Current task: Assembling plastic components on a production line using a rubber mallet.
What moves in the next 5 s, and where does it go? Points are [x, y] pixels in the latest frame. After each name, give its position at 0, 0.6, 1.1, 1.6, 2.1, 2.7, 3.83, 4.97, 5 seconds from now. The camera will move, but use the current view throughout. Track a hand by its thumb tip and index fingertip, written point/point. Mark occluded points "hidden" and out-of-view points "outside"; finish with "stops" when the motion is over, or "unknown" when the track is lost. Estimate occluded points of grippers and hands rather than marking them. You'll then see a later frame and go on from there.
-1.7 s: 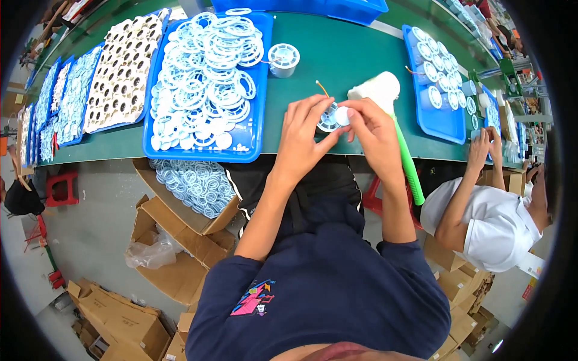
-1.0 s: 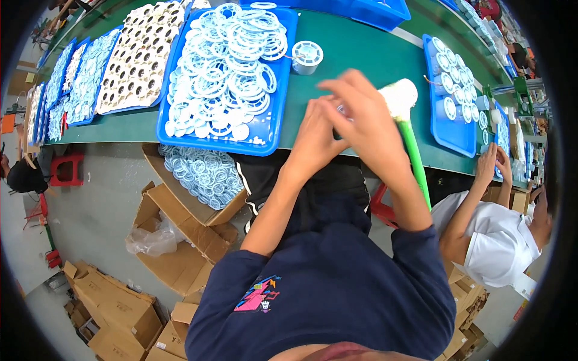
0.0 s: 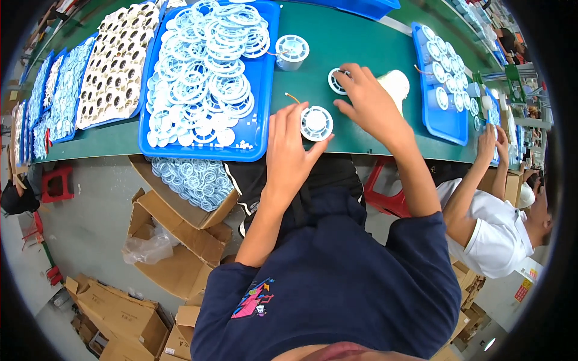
white mallet with green handle: [396, 90] [396, 90] [396, 90] [396, 90] [395, 115] [382, 111] [404, 139] [395, 98] [395, 98]
light blue cylindrical housing with wire: [315, 125] [320, 119] [321, 124] [325, 124] [329, 120] [326, 118] [329, 123] [441, 118] [439, 117]
light blue spoked plastic ring: [342, 80] [319, 116] [321, 121] [325, 122] [330, 118] [327, 117] [331, 121] [443, 118] [441, 117]
small white plastic disc: [315, 122] [319, 117] [321, 121] [325, 122] [330, 118] [327, 117] [331, 121] [443, 118] [441, 117]
left hand: [326, 137]/[306, 105] [327, 132]/[307, 106] [330, 131]/[307, 104] [332, 136]/[310, 105] [339, 135]/[317, 101] [337, 133]/[300, 94] [336, 137]/[313, 105] [330, 88]/[291, 57] [333, 82]/[291, 53]
right hand: [340, 101]/[337, 77] [316, 135]/[318, 101] [317, 139]/[323, 107] [321, 135]/[327, 104] [384, 125]/[401, 104] [390, 117]/[382, 101] [403, 142]/[394, 133] [433, 116]/[449, 110] [433, 116]/[449, 111]

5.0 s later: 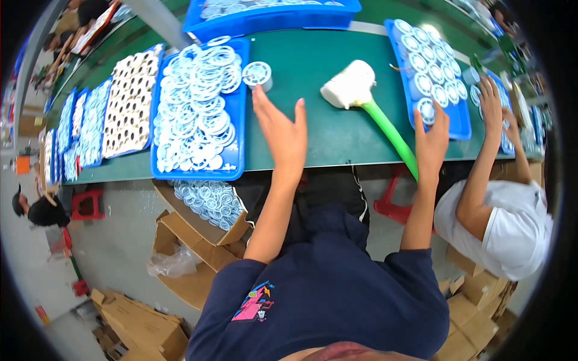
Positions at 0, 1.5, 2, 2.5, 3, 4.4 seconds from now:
light blue cylindrical housing with wire: [257, 77] [291, 132] stops
light blue spoked plastic ring: hidden hidden hidden [273, 93] [328, 129] [293, 130]
left hand: [301, 102]/[256, 84] [303, 141]/[280, 117] [303, 145]/[283, 121] [305, 142]/[279, 119] [303, 146]/[278, 122] [308, 144]/[278, 121]
right hand: [419, 113]/[436, 103] [299, 127]/[291, 119] [229, 123]/[223, 112] [274, 107]/[278, 89] [327, 145]/[337, 118] [357, 109]/[367, 85]

